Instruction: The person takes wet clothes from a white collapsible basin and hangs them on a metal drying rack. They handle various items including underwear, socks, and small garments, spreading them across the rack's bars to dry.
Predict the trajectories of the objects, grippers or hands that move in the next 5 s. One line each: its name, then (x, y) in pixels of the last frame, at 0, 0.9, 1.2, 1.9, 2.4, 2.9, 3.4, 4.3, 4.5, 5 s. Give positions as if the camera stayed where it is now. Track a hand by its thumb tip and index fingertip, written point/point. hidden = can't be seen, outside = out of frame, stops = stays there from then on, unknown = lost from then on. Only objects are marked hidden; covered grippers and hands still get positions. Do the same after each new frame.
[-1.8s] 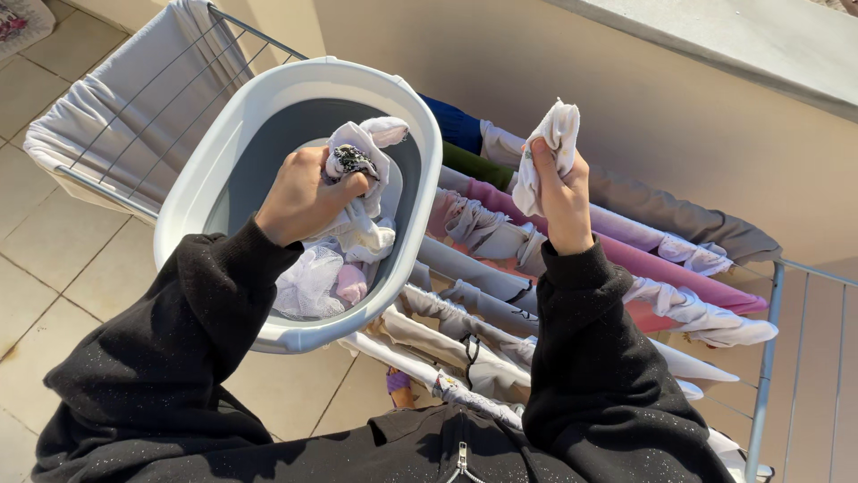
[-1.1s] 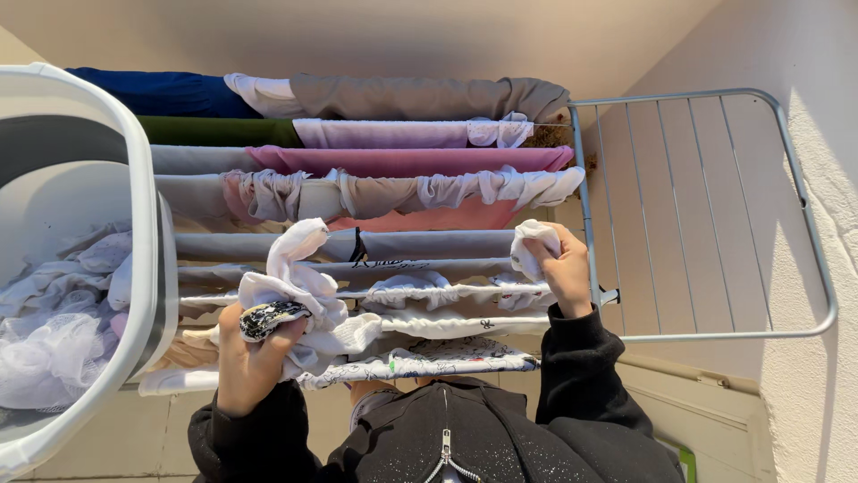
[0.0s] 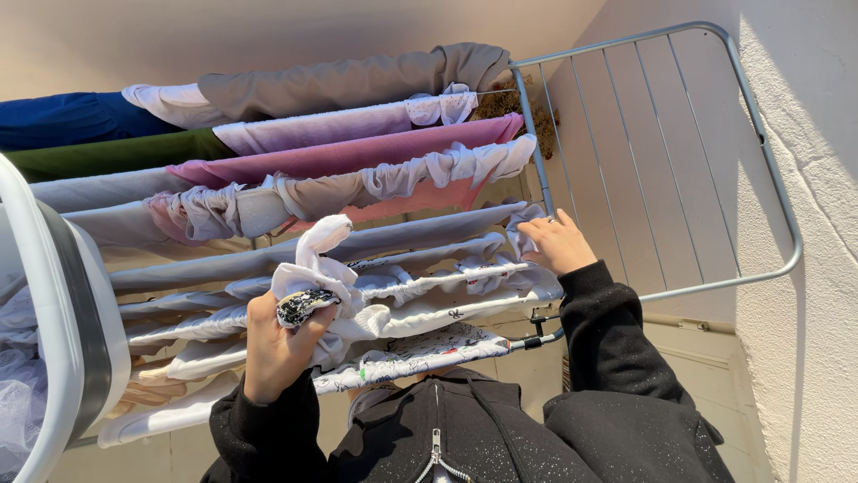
bunch of white socks with black pattern: (319, 288) (160, 379) (176, 359) (289, 306) (282, 302) (309, 296) (356, 310) (395, 302) (400, 303) (387, 371)
small white sock: (326, 235) (140, 323) (166, 308) (344, 242) (422, 233) (420, 229) stops
long white sock with patterned toe: hidden hidden hidden hidden hidden hidden (386, 261) (449, 219) (477, 210) (604, 190)
left hand: (331, 307)/(332, 291) (175, 384)/(169, 372) (193, 375)/(186, 361) (283, 305)/(293, 302) (278, 300)/(287, 298) (312, 299)/(320, 294) (339, 304)/(362, 298) (389, 287)/(393, 294) (397, 290)/(390, 303) (389, 337)/(372, 350)
right hand: (527, 255)/(520, 226) (373, 238)/(385, 234) (322, 251)/(325, 244) (345, 207)/(345, 199) (408, 249)/(418, 243) (420, 232)/(424, 218) (414, 256)/(398, 242) (489, 172)/(490, 167) (557, 151)/(563, 146) (715, 127)/(712, 124)

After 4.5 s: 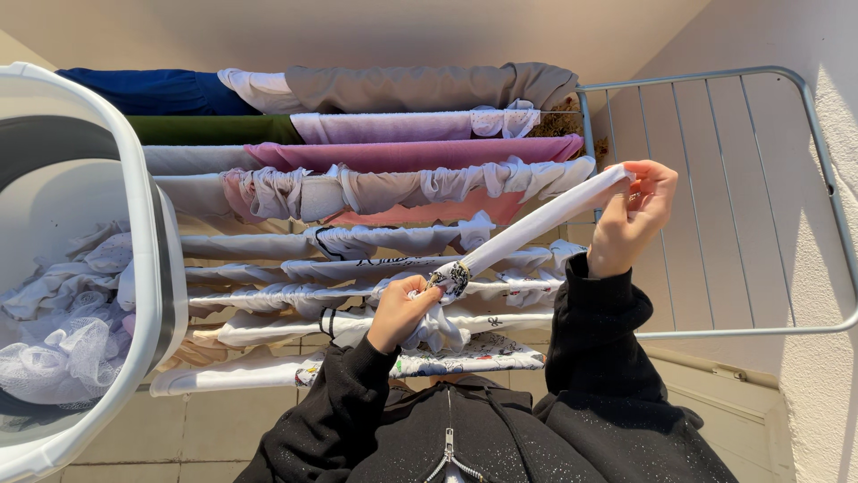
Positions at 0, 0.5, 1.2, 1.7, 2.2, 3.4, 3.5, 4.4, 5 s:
bunch of white socks with black pattern: (440, 306) (421, 370) (385, 358) (388, 355) (396, 335) (418, 334) (416, 334) (424, 336) (461, 278)
long white sock with patterned toe: (536, 223) (673, 218) (564, 177) (513, 233) (496, 239) (509, 230) stops
white ankle sock: hidden hidden hidden hidden hidden (627, 172) (603, 186) (530, 215) (544, 226)
left hand: (438, 292)/(430, 304) (427, 337)/(408, 348) (387, 315)/(372, 333) (389, 312)/(380, 332) (385, 296)/(387, 311) (450, 320)/(432, 318) (445, 314)/(433, 315) (444, 304)/(440, 311) (443, 246)/(431, 234)
right hand: (624, 174)/(632, 169) (800, 166)/(797, 163) (606, 157)/(605, 149) (501, 253)/(505, 248) (505, 235)/(503, 227) (629, 184)/(623, 179) (622, 187)/(609, 170) (520, 236)/(526, 241) (476, 303)/(471, 287)

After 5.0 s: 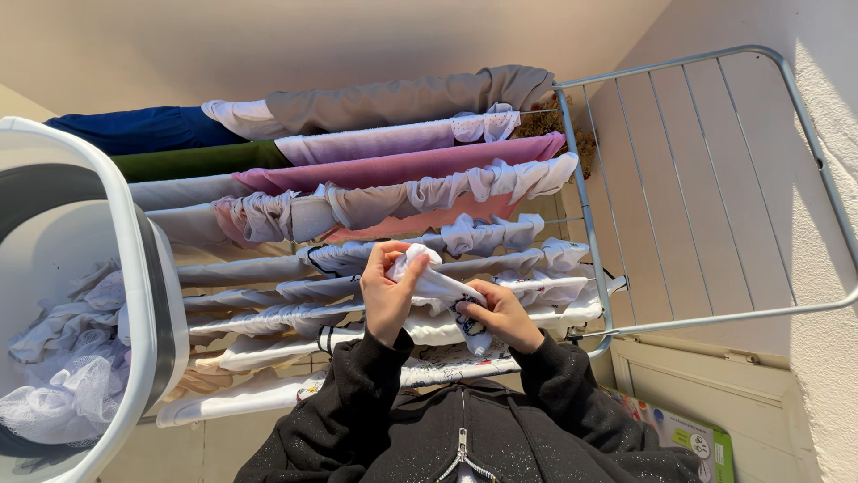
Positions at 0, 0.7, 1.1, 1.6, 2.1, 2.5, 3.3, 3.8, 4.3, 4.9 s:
white and grey collapsible basin: (67, 298) (67, 298) (67, 298) (67, 298) (67, 298) (67, 298) (67, 298) (67, 298) outside outside
bunch of white socks with black pattern: (445, 288) (558, 218) (561, 233) (555, 224) (536, 230) stops
white dotted sock: hidden hidden hidden hidden hidden hidden hidden outside (264, 210) (333, 321)
white underwear: hidden hidden hidden hidden hidden hidden hidden outside (246, 265) (246, 265)
left hand: (423, 259)/(411, 247) (544, 175)/(550, 160) (561, 216)/(556, 209) (544, 224)/(548, 213) (527, 220)/(534, 195) (339, 355)/(336, 337) (82, 335)/(68, 317) outside outside outside
right hand: (461, 312)/(456, 297) (587, 242)/(596, 234) (576, 253)/(582, 239) (561, 262)/(572, 236) (567, 264)/(568, 244) (418, 282)/(409, 263) (131, 312)/(110, 291) outside (289, 165)/(293, 166) (337, 292)/(330, 295)

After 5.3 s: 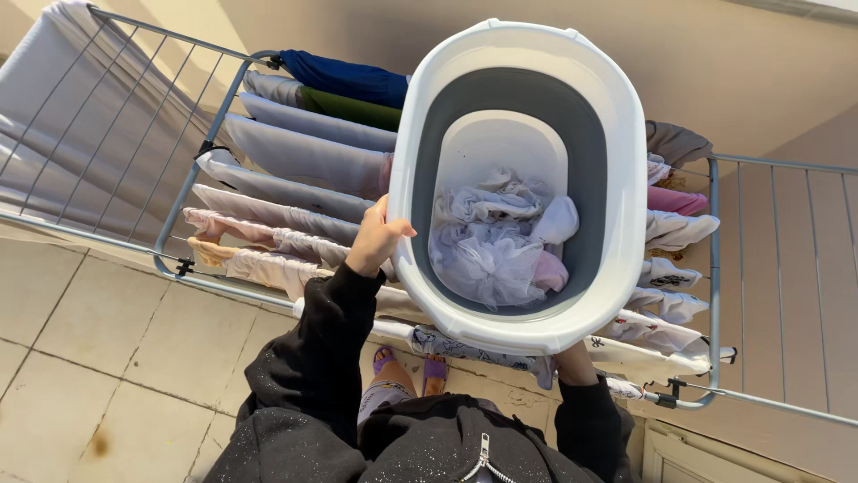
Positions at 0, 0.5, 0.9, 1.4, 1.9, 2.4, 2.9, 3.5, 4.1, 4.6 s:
white and grey collapsible basin: (516, 190) (570, 189) (568, 198) stops
white dotted sock: (543, 368) (443, 345) (308, 277) (120, 213) (131, 210) (180, 212) (138, 215) stops
white underwear: (485, 204) (485, 204) (485, 204) (485, 204) (485, 204) (485, 204) (485, 204) (498, 189) (492, 118) (284, 62)
left hand: (409, 228)/(411, 207) (431, 225)/(434, 206) (289, 252)/(297, 250) (129, 202)/(123, 197) (131, 211)/(109, 197) (183, 223)/(175, 218) (286, 187)/(280, 166) (431, 206)/(428, 202) (425, 157)/(420, 119) (227, 111)/(223, 97)
right hand: (542, 328)/(540, 325) (452, 333)/(450, 336) (326, 293)/(327, 283) (207, 215)/(204, 214) (226, 224)/(222, 225) (235, 238)/(230, 236) (319, 276)/(318, 258) (510, 196)/(510, 193) (524, 104)/(513, 100) outside

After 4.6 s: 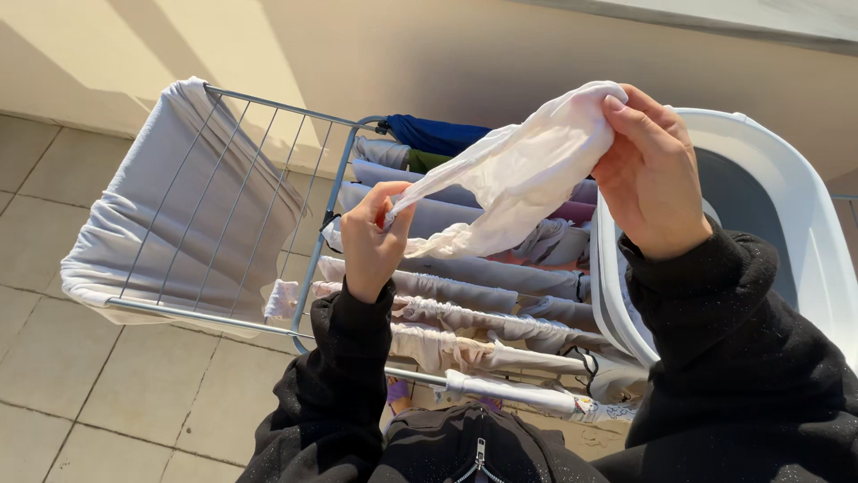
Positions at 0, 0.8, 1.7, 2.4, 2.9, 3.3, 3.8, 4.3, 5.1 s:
white underwear: (516, 172) (262, 216) (304, 266) (295, 231) (308, 246) (300, 225) stops
plain white ankle sock: (724, 280) (724, 280) (724, 280) (724, 280) (724, 280) (724, 280) (724, 280) (725, 263) (778, 256)
left hand: (413, 203)/(406, 189) (160, 286)/(144, 284) (223, 321)/(235, 312) (281, 300)/(284, 280) (355, 274)/(322, 265) (323, 243)/(305, 233) (355, 228)/(339, 208) (665, 260)/(677, 240) (674, 257)/(667, 245)
right hand: (612, 105)/(588, 102) (351, 149)/(337, 151) (379, 212)/(371, 220) (345, 179)/(335, 173) (343, 226)/(358, 222) (358, 238)/(349, 225) (501, 340)/(492, 303) (720, 260)/(714, 244) (780, 256)/(806, 250)

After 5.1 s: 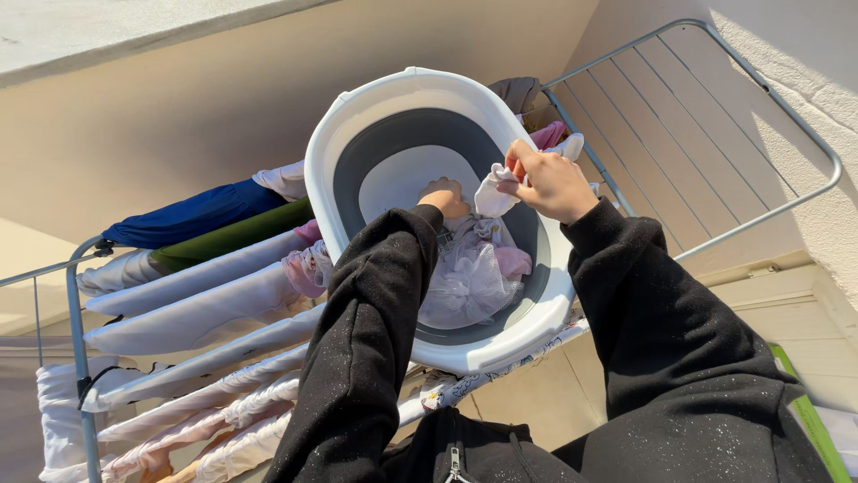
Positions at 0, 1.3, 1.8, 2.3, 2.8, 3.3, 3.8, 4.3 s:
plain white ankle sock: (496, 192) outside outside (8, 410) hidden hidden hidden hidden
crumpled white sock: (445, 190) outside outside outside outside (52, 329) (41, 333) hidden
left hand: (465, 208)/(457, 199) outside outside outside (66, 310)/(47, 302) (91, 324)/(73, 318) (94, 348)/(76, 345) (17, 369)/outside
right hand: (500, 188)/(516, 170) outside (56, 371)/(38, 382) (89, 360)/(56, 364) (143, 356)/(130, 346) (200, 367)/(186, 354) (285, 391)/(265, 369) (458, 302)/(447, 270)

